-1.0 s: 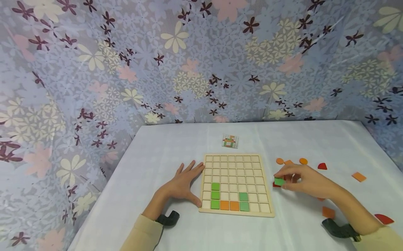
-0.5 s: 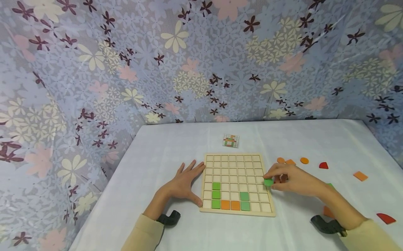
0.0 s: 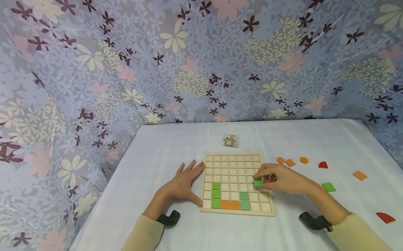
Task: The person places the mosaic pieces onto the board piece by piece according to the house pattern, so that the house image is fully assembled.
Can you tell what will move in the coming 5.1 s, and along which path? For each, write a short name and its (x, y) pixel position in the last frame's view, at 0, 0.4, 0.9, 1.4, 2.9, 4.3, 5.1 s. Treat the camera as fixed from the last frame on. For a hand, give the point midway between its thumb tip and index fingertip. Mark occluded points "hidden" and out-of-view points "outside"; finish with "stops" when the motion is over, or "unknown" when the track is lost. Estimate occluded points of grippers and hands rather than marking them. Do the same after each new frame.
green square tile: (258, 183) (252, 184) (245, 185) stops
right hand: (260, 182) (254, 183) (248, 185) (246, 186) (264, 183) (307, 185) (310, 187)

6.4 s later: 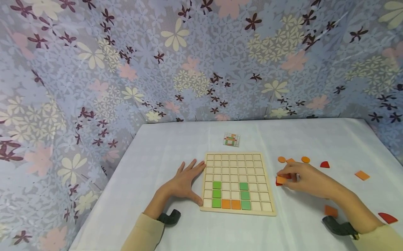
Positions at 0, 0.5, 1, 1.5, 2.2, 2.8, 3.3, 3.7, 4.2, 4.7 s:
orange square tile: (281, 180) (268, 179) (258, 180) (248, 181) (242, 179) stops
right hand: (283, 179) (270, 179) (261, 179) (250, 180) (244, 178) (245, 178) (251, 175) (250, 179) (256, 177) (274, 180)

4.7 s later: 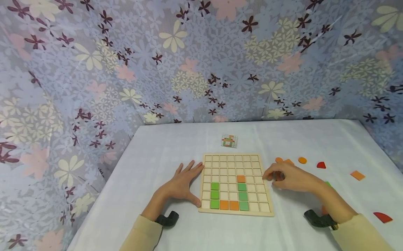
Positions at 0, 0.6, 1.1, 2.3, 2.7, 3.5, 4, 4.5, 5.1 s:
red quarter-circle tile: hidden (276, 184) (271, 180) (251, 178) stops
right hand: (272, 180) (280, 183) (273, 180) (253, 179) (253, 179) (272, 164) (285, 159) (288, 163) (284, 164)

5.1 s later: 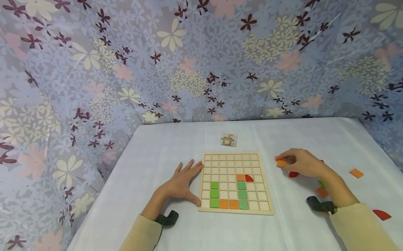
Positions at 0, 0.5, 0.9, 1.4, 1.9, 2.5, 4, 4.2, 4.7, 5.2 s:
orange square tile: (281, 163) (269, 167) (261, 169) (249, 171) (242, 173) (237, 176) (232, 177) stops
right hand: (283, 163) (271, 167) (264, 168) (251, 171) (244, 172) (239, 176) (245, 170) (250, 169) (266, 169) (284, 168)

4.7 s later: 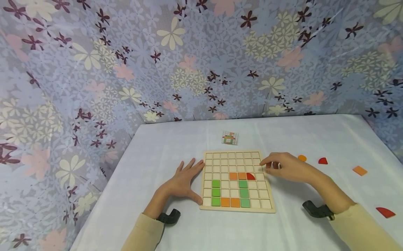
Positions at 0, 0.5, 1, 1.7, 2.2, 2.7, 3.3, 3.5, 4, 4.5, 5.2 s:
orange square tile: (360, 170) (360, 170) hidden hidden hidden hidden (333, 172) (328, 172) (310, 169) (292, 166) (269, 167)
green square tile: (358, 220) (358, 220) (358, 220) (358, 220) (358, 220) (358, 220) (356, 220) (354, 220) (342, 218) (341, 220) hidden
right hand: (267, 168) (286, 167) (310, 165) (349, 161) unknown

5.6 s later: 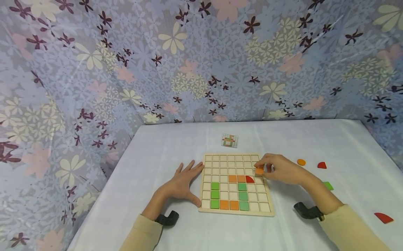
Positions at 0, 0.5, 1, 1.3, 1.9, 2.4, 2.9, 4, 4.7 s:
orange square tile: (259, 172) (248, 171) (240, 174) (235, 174) (228, 177) stops
right hand: (262, 170) (251, 169) (243, 172) (238, 173) (232, 177) (232, 177) (232, 177) (258, 173) (274, 179)

